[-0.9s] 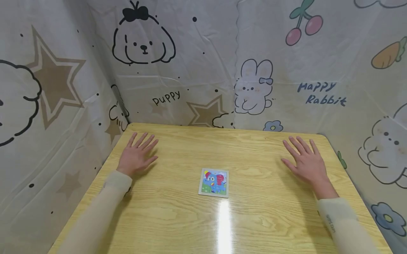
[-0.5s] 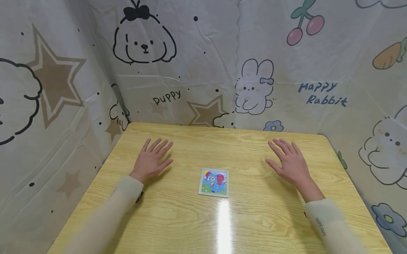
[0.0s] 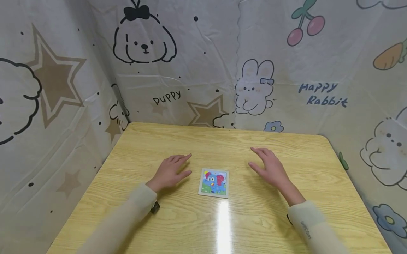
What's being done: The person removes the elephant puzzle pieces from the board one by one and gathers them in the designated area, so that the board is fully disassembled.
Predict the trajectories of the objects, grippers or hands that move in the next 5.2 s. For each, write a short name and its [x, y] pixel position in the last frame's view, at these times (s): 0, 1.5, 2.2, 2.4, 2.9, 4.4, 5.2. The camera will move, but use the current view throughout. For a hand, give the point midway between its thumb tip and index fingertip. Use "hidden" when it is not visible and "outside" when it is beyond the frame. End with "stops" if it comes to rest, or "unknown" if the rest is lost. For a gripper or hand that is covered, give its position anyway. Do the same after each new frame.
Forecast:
left hand: [191, 162] [208, 175] [207, 174] unknown
right hand: [248, 155] [225, 170] stops

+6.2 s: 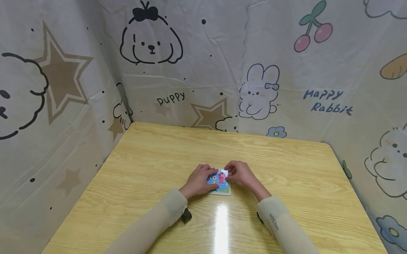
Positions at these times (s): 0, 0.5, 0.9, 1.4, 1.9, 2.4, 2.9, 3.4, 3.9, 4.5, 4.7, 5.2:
white and pink puzzle piece: [224, 174] [223, 173] [224, 173] [232, 171] [241, 167] [246, 164] stops
right hand: [224, 173] [224, 172] [225, 172] [232, 169] [242, 166] [246, 163] [245, 161] [245, 161] [236, 171] [224, 179] stops

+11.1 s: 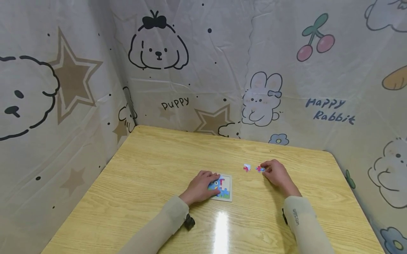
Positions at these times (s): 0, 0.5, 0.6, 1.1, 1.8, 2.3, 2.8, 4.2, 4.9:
blue and green puzzle piece: [226, 194] [226, 194] [226, 194] [226, 194] [225, 193] [225, 193] [227, 191] [271, 175] [273, 171]
right hand: [260, 169] [260, 176] [257, 178] [230, 189] [224, 192] [224, 192] [226, 190] [269, 175] [271, 171]

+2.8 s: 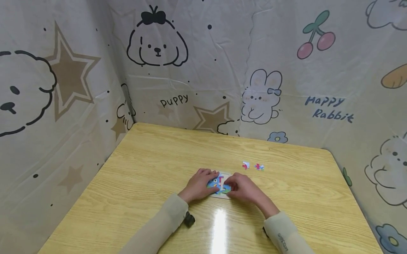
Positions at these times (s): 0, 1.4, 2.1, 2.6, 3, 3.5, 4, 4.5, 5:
blue and green puzzle piece: [226, 188] [270, 173] [272, 169] stops
right hand: [225, 188] [268, 172] [270, 169] [270, 169] [267, 166] [230, 171] [222, 175] stops

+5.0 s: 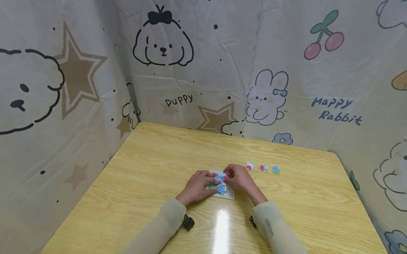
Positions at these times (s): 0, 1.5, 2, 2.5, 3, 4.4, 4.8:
pale blue puzzle piece: [221, 177] [246, 177] [249, 177] stops
right hand: [223, 175] [247, 178] [250, 177] [250, 178] [249, 178] [221, 181] [221, 180]

